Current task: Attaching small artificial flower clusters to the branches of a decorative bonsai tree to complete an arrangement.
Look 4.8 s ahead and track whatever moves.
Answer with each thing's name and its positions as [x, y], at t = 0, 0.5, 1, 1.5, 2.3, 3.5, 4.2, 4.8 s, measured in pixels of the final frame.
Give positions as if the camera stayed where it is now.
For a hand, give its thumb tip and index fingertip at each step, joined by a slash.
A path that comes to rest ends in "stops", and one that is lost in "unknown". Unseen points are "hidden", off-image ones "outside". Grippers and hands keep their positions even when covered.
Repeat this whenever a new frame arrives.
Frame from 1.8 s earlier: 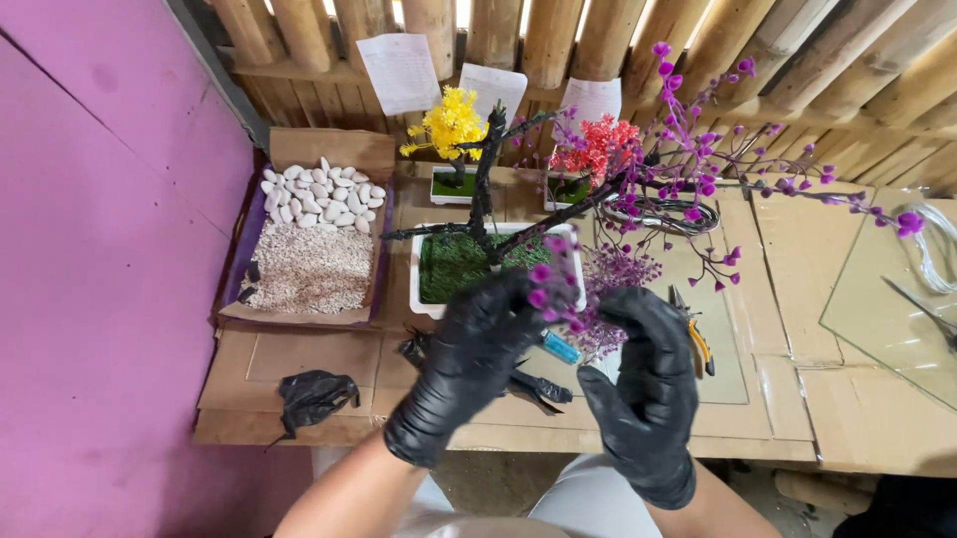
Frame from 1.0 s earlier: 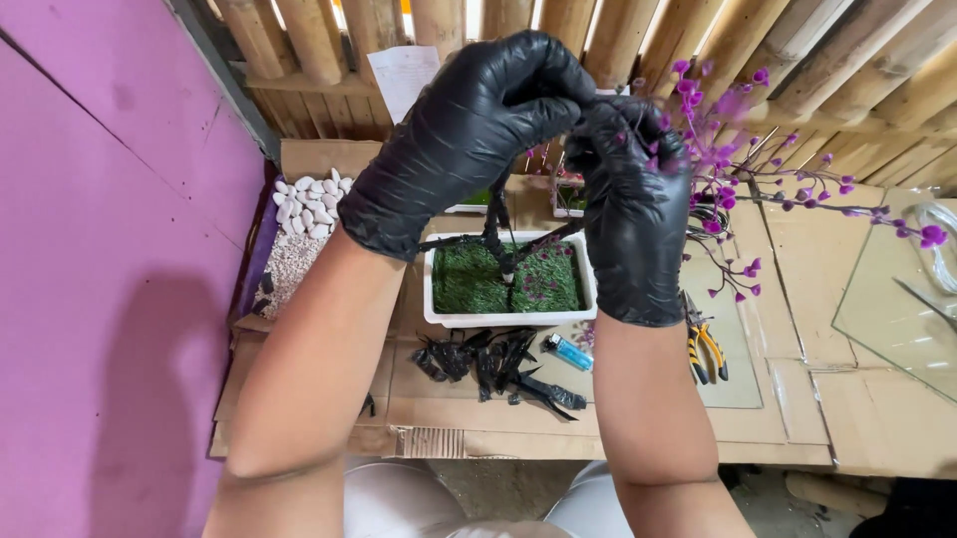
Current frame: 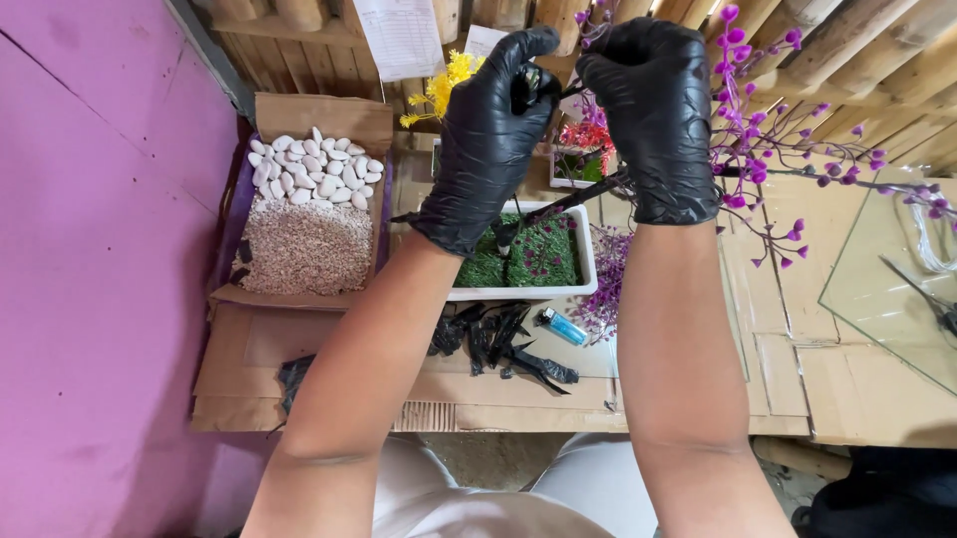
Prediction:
purple flower sprig: [595, 21] [590, 23] [591, 26] [577, 32] [610, 78] stops
left hand: [552, 92]/[552, 37] [553, 89]/[554, 42] [555, 95]/[558, 49] [555, 91]/[562, 65] [564, 99]/[556, 56] [639, 323]/[639, 295] [616, 290]/[621, 274] [655, 277]/[654, 267]
right hand: [587, 54]/[580, 54] [583, 57]/[580, 50] [575, 58]/[585, 71] [566, 59]/[583, 72] [609, 48]/[610, 48] [655, 282]/[649, 270] [652, 273]/[650, 266] [705, 249]/[703, 238]

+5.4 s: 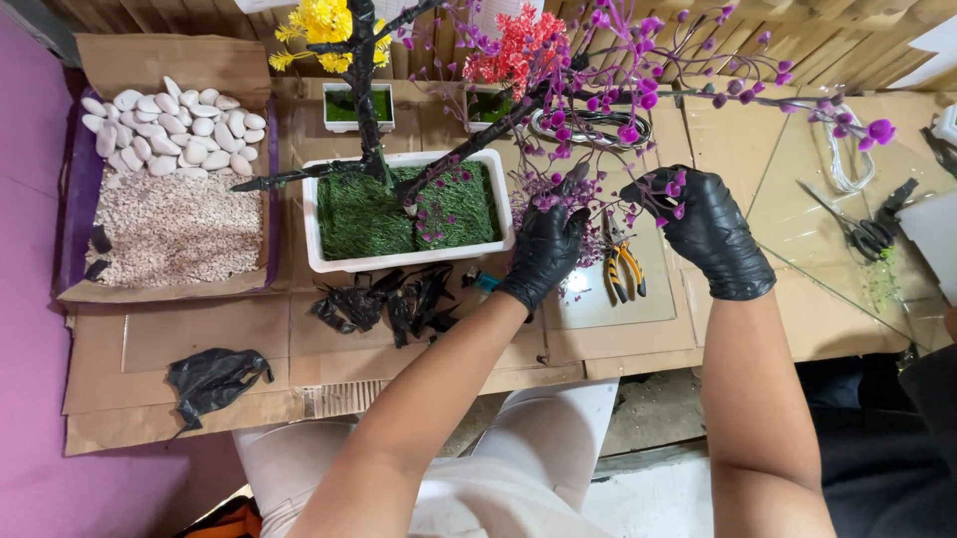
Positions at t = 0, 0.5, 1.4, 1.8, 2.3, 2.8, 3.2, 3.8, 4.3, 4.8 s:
purple flower sprig: [610, 212] [637, 205] [732, 171] [593, 260] [499, 323] [528, 12] outside outside outside outside
left hand: [595, 207]/[587, 183] [601, 210]/[606, 196] [588, 215]/[579, 200] [616, 276]/[608, 248] [502, 341]/[497, 318] [291, 50]/outside [368, 19]/outside [355, 14]/outside [356, 15]/outside [355, 6]/outside
right hand: [636, 196]/[636, 184] [671, 205]/[661, 187] [762, 187]/[772, 175] [624, 287]/[633, 275] [496, 344]/[487, 312] [424, 62]/[434, 38] outside outside outside outside

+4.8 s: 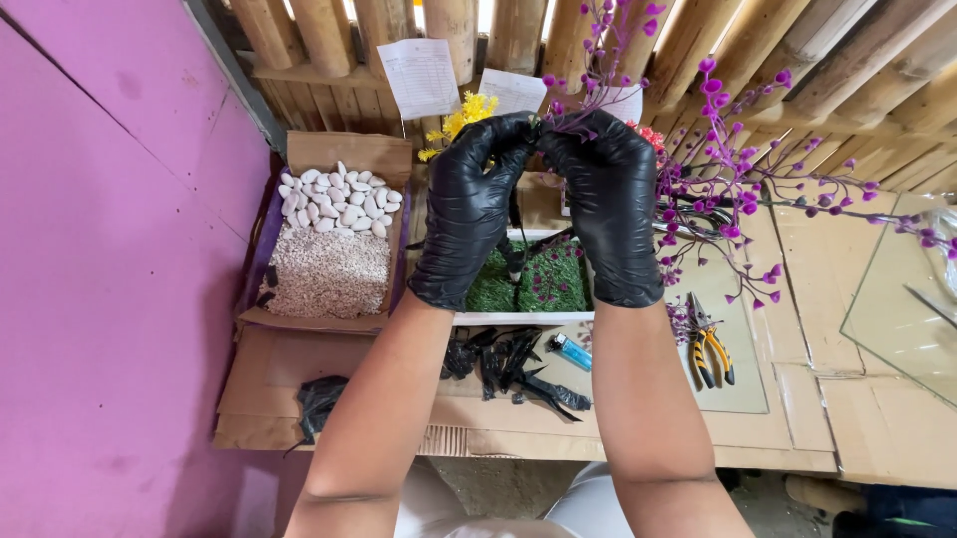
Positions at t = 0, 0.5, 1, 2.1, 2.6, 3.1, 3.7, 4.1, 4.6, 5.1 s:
purple flower sprig: [604, 72] [604, 73] [589, 73] [566, 97] stops
purple flower sprig: hidden hidden hidden hidden hidden [631, 315] [697, 303] [649, 334] [505, 358] [457, 98]
left hand: [531, 135]/[530, 114] [532, 135]/[530, 119] [533, 137]/[532, 113] [469, 193]/[466, 170] [574, 351]/[578, 341] [616, 369]/[617, 341] [705, 333]/[699, 317] [698, 345]/[692, 333] [556, 364]/[550, 346] [493, 150]/[500, 142]
right hand: [535, 127]/[546, 120] [531, 138]/[546, 125] [541, 127]/[553, 120] outside/[951, 359] [685, 333]/[695, 297] [633, 333]/[636, 317] [734, 298]/[752, 299] [684, 359]/[696, 354] [582, 384]/[591, 369] [586, 297]/[585, 266]

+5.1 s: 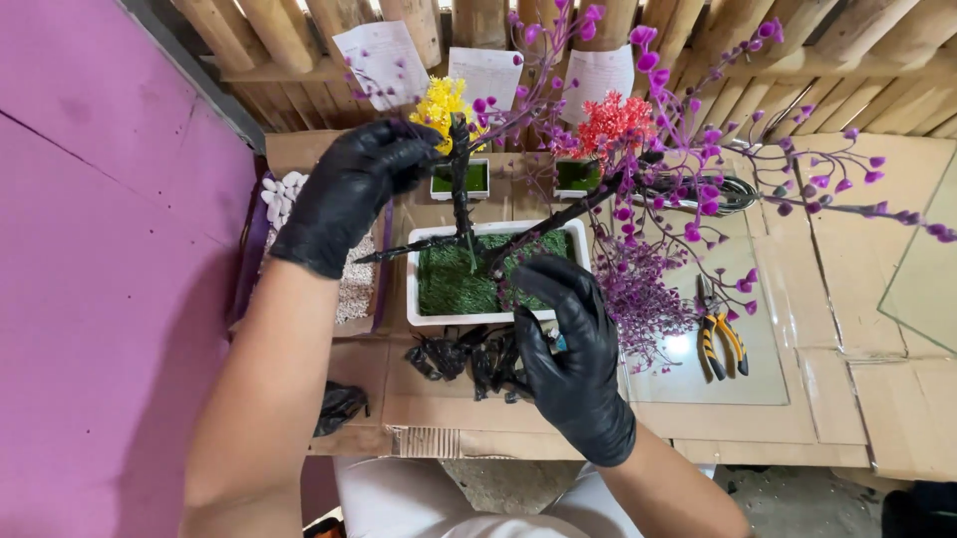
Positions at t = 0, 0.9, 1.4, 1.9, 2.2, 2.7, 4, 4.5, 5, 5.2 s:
purple flower sprig: [377, 90] [450, 88] [450, 95] [444, 87] [450, 81] [433, 82] [453, 108] [439, 110] [442, 94] [455, 99]
left hand: [425, 144]/[435, 133] [458, 142]/[462, 137] [455, 149]/[462, 143] [457, 144]/[463, 142] [469, 154]/[475, 146] [461, 156]/[472, 147] [446, 159]/[466, 158] [446, 163]/[460, 159] [455, 158]/[468, 156] [458, 159]/[468, 157]
right hand: [529, 306]/[522, 273] [477, 180]/[475, 158] [463, 192]/[467, 169] [447, 206]/[456, 179] [453, 199]/[463, 177] [460, 196]/[466, 186] stops

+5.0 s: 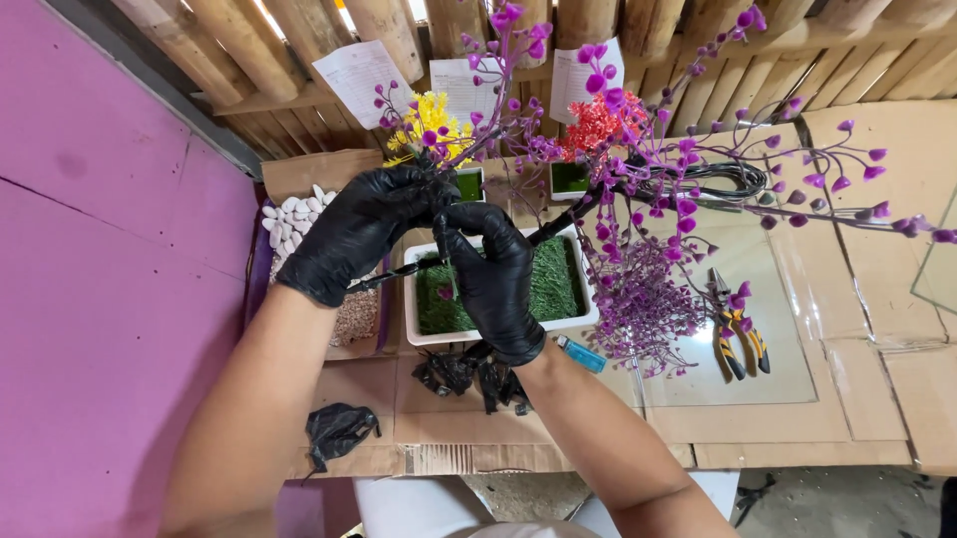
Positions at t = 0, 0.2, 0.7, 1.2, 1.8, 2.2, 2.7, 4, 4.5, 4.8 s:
purple flower sprig: [410, 123] [423, 126] [434, 134] [429, 128] [426, 132] stops
purple flower sprig: hidden hidden hidden hidden hidden [657, 323] [653, 344] [539, 297] [533, 217] [523, 199]
left hand: [433, 183]/[446, 180] [435, 184]/[446, 181] [433, 186]/[447, 183] [414, 204]/[431, 187] [487, 413]/[492, 402] [571, 420]/[576, 418] [644, 393]/[628, 354] [441, 310]/[440, 294] [410, 220]/[392, 199] [428, 206]/[411, 185]
right hand: [436, 225]/[443, 214] [438, 223]/[445, 211] [521, 296]/[519, 274] [690, 334]/[686, 317] [658, 338]/[663, 331] [659, 316]/[662, 309] [677, 337]/[693, 337] [463, 289]/[474, 274] [453, 202]/[470, 189] [457, 193]/[474, 178]

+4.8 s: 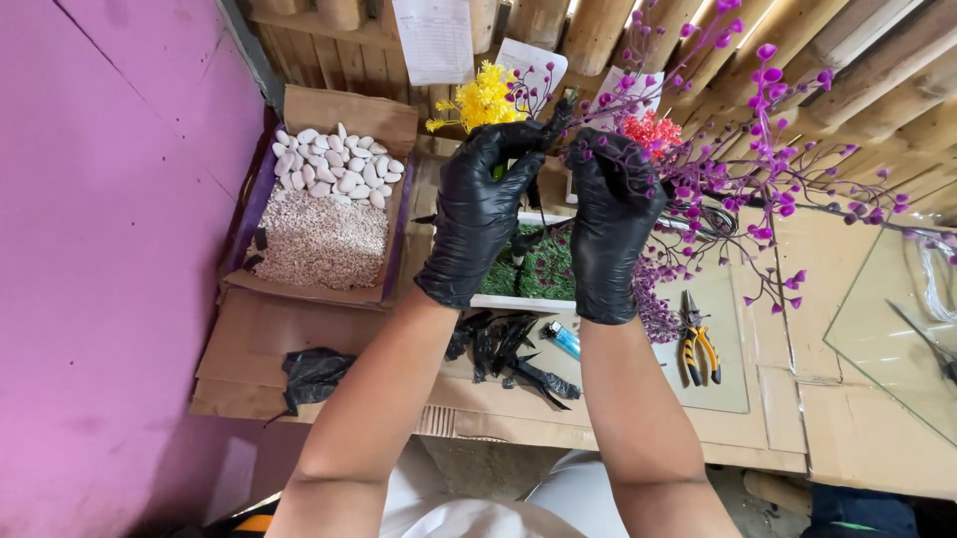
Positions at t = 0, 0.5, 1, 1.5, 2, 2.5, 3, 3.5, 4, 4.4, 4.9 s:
purple flower sprig: [625, 164] [626, 159] [622, 156] [614, 163] [607, 173] stops
purple flower sprig: hidden hidden hidden hidden hidden hidden [640, 339] [663, 333] [654, 338] [631, 339] [644, 361]
left hand: [546, 147]/[541, 123] [542, 146]/[539, 128] [547, 144]/[545, 124] [548, 143]/[546, 125] [527, 199]/[523, 179] [586, 352]/[589, 341] [524, 324]/[592, 333] [626, 389]/[634, 355] [643, 377]/[636, 358] [620, 362]/[604, 343] [580, 348]/[580, 338]
right hand: [575, 142]/[598, 132] [572, 140]/[593, 132] [561, 134]/[579, 126] [554, 131]/[564, 125] [579, 274]/[583, 257] [678, 336]/[675, 320] [650, 358]/[652, 350] [678, 343]/[677, 339] [674, 340]/[665, 324] [626, 352]/[633, 333] [577, 357]/[606, 338]

